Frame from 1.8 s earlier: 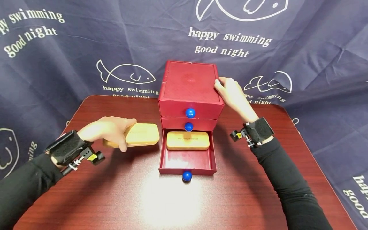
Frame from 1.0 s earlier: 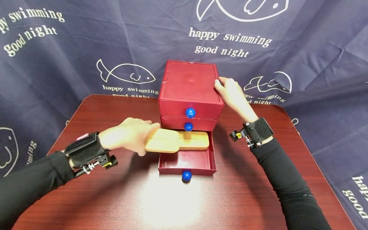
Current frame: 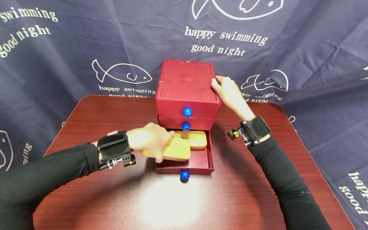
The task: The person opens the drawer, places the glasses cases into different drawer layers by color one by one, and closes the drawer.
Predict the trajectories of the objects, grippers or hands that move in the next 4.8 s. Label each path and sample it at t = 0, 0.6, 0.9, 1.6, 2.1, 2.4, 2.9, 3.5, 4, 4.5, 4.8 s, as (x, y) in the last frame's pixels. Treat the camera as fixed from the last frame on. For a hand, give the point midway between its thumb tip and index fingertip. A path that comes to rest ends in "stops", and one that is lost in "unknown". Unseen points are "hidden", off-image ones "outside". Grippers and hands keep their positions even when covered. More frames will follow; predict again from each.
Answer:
yellow glasses case: (166, 148) (169, 151) (171, 152) (176, 153) (182, 155) (183, 155) (183, 155) (183, 154) (184, 153) stops
left hand: (161, 152) (161, 157) (164, 158) (172, 160) (179, 157) (180, 158) (180, 157) (180, 155) stops

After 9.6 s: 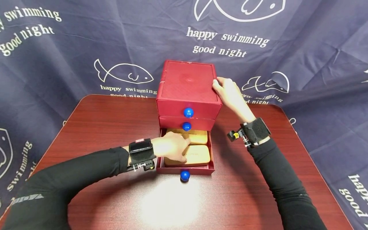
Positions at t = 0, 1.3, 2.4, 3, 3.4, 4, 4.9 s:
left hand: (184, 156) (198, 172) (192, 192) (190, 189) (191, 186) (191, 180) (192, 177)

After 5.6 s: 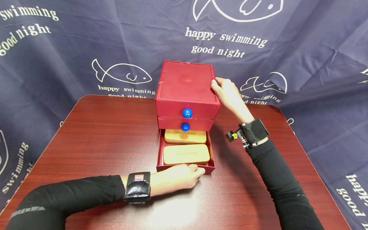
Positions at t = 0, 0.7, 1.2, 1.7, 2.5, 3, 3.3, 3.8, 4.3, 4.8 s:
yellow glasses case: (186, 154) (185, 149) (185, 144) (185, 138) (185, 133) hidden hidden hidden hidden hidden
red drawer with blue knob: (186, 155) (184, 151) (184, 146) (184, 142) (184, 138) (183, 137) stops
left hand: (193, 176) (192, 170) (192, 163) (191, 154) (190, 144) (189, 142) (189, 140) (189, 139) stops

